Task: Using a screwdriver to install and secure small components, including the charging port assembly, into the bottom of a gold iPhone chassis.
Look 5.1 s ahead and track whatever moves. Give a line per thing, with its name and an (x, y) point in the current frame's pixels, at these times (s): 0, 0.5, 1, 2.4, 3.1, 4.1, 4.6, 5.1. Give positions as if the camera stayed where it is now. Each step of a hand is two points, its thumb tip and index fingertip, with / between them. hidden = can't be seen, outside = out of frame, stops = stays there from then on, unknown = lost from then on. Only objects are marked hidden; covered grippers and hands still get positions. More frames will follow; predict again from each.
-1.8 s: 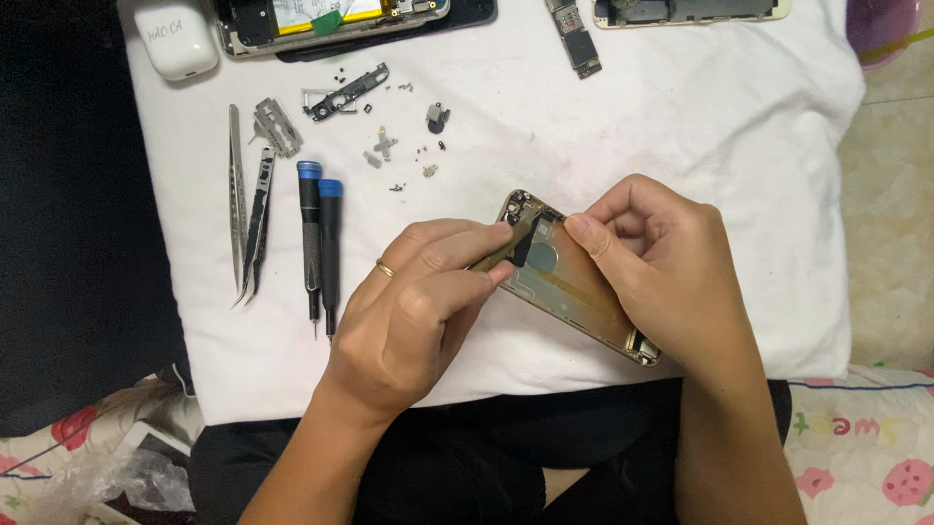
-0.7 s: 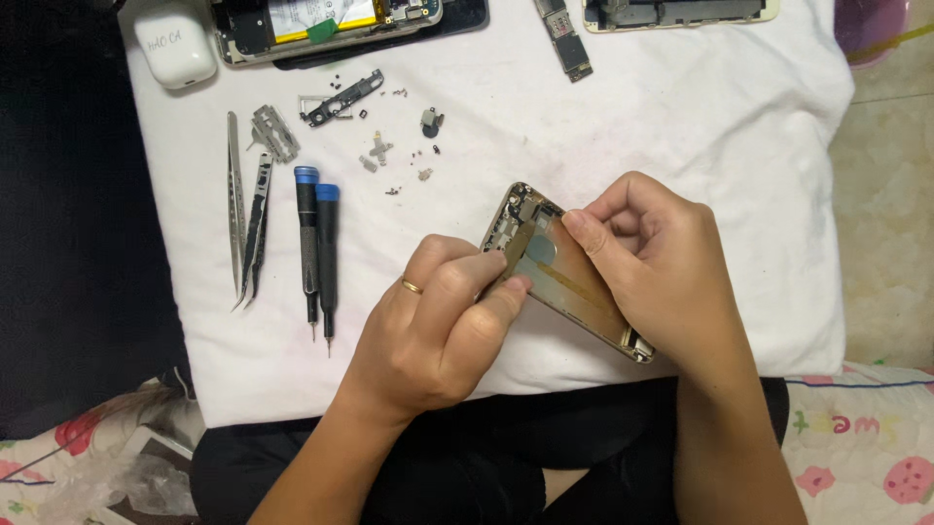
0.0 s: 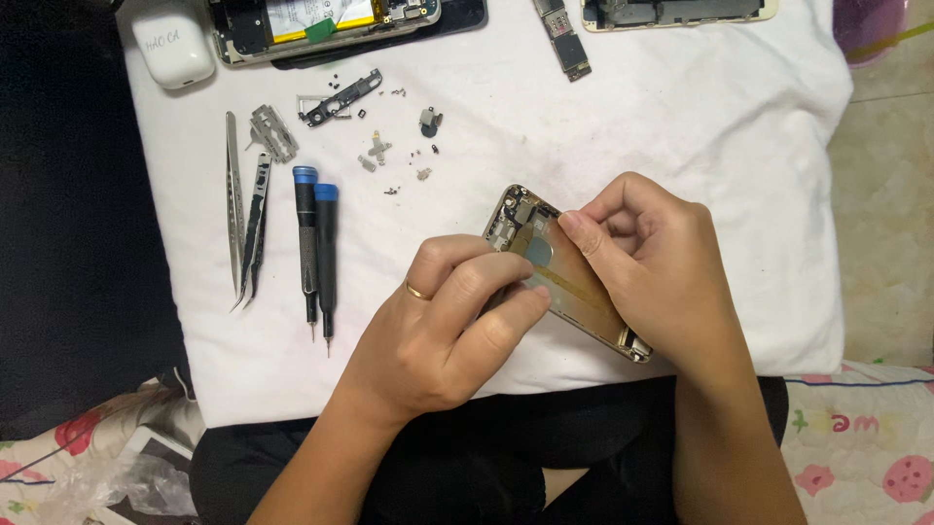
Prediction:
gold precision screwdriver: (509, 261) (508, 260) (508, 259) (512, 258) (510, 256) (259, 189) (277, 177) (281, 176)
left hand: (516, 300)/(534, 291) (514, 303)/(535, 286) (509, 303)/(535, 276) (519, 294)/(553, 295) (516, 290)/(551, 274) (193, 162)/(170, 116) (289, 178)/(266, 92) (296, 163)/(206, 97)

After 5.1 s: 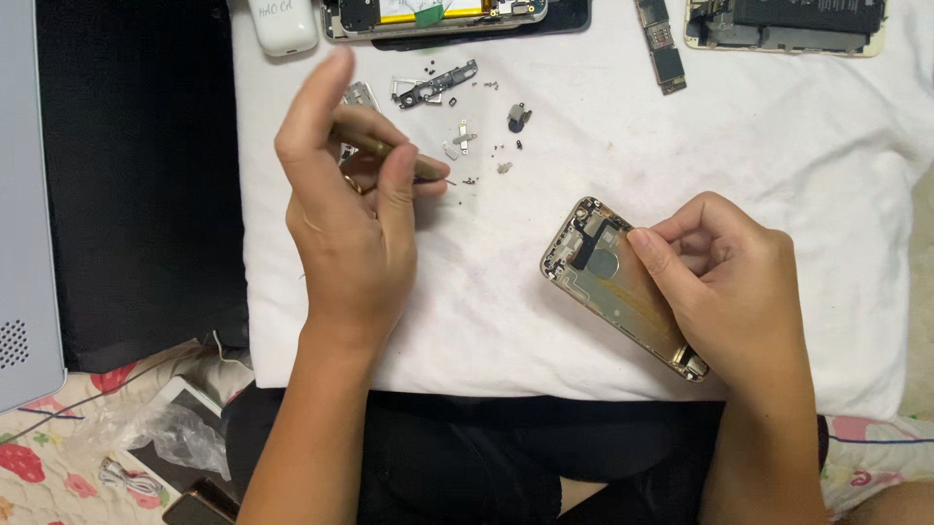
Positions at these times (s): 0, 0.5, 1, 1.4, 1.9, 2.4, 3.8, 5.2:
gold precision screwdriver: (387, 153) (405, 154) (408, 153) (426, 165) (411, 171) (390, 158) (440, 174) (447, 175)
tiny dark metal bracket: (470, 181) (470, 181) (468, 179) (504, 209) (490, 211) (476, 212) stops
left hand: (399, 142)/(337, 69) (430, 155)/(377, 90) (431, 157)/(387, 103) (443, 162)/(396, 99) (407, 152)/(343, 74) (412, 147)/(339, 73) (463, 179)/(407, 76) (474, 194)/(427, 96)

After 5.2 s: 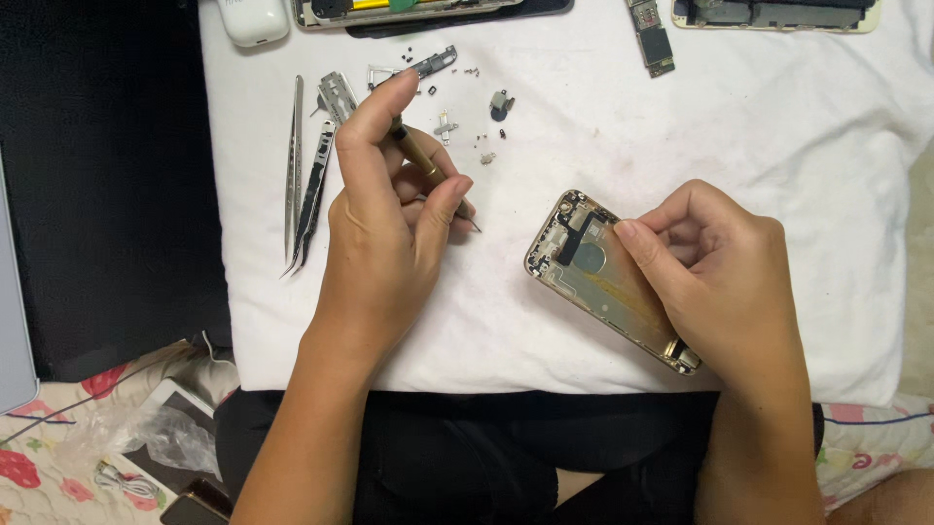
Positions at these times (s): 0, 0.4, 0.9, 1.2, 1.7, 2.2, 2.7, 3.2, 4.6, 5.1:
gold precision screwdriver: (428, 168) (416, 175) (417, 174) (417, 173) (411, 178) (522, 243) (557, 250) (560, 250) (584, 254) (586, 256)
left hand: (457, 187)/(403, 85) (468, 184)/(389, 94) (467, 180)/(393, 94) (468, 180)/(397, 96) (449, 169)/(374, 90) (527, 265)/(506, 239) (564, 274)/(538, 269) (569, 268)/(549, 266) (570, 299)/(600, 285) (579, 313)/(602, 291)

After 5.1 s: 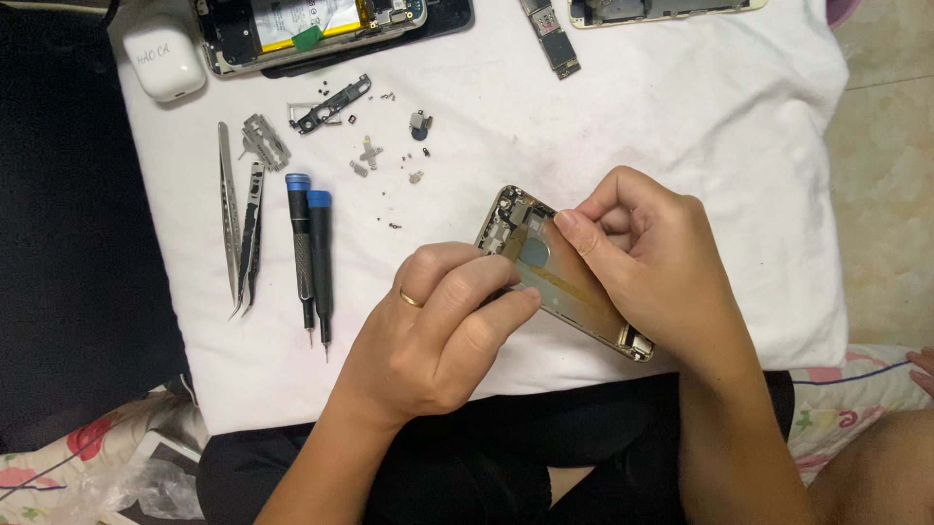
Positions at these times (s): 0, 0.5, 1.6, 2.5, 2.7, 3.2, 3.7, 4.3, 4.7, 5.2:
gold iPhone chassis: (565, 273) (564, 273) (562, 276) (563, 275) (561, 274) (561, 273) (563, 275) (542, 285) (546, 267) (541, 254)
gold precision screwdriver: (504, 261) (502, 260) (502, 263) (496, 261) (495, 259) (500, 257) (493, 260) (264, 195) (268, 198) (286, 182)
left hand: (502, 318)/(525, 293) (502, 305)/(527, 284) (518, 304)/(554, 290) (505, 282)/(545, 263) (503, 287)/(537, 267) (507, 291)/(539, 273) (500, 291)/(539, 262) (258, 177)/(211, 150) (263, 180)/(224, 147) (321, 195)/(279, 122)
right hand: (563, 215)/(585, 242) (563, 213)/(584, 243) (561, 217)/(582, 244) (560, 220)/(581, 247) (561, 217)/(582, 244) (562, 216)/(585, 241) (563, 219)/(560, 215) (552, 227)/(537, 227) (570, 210)/(556, 205) (565, 206)/(546, 184)

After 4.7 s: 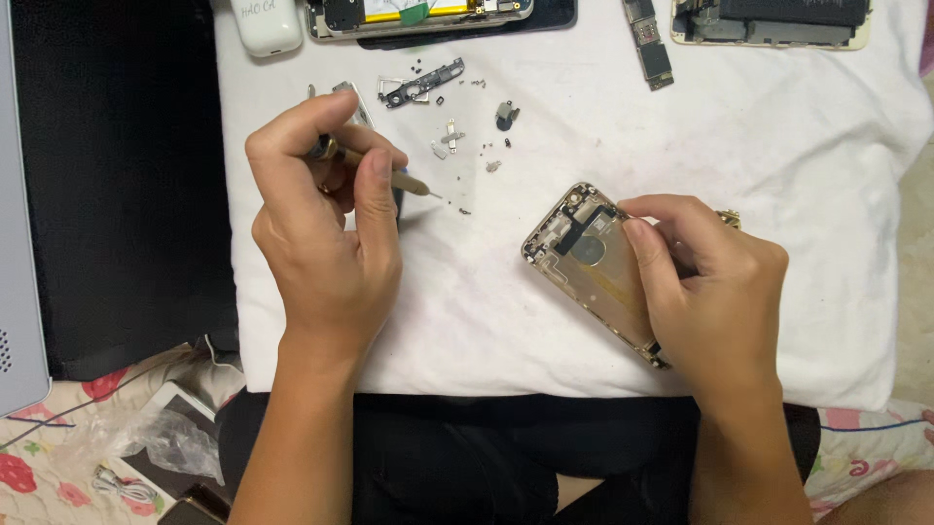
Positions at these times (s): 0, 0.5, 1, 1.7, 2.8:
gold precision screwdriver: (374, 168) (384, 155) (379, 159) (383, 158) (490, 205)
left hand: (373, 150)/(343, 111) (411, 173)/(393, 95) (391, 154)/(339, 72) (396, 151)/(340, 71) (499, 201)/(457, 120)
right hand: (641, 223)/(627, 216) (639, 218)/(622, 194) (639, 217)/(613, 202) (630, 220)/(618, 215) (554, 246)/(574, 248)

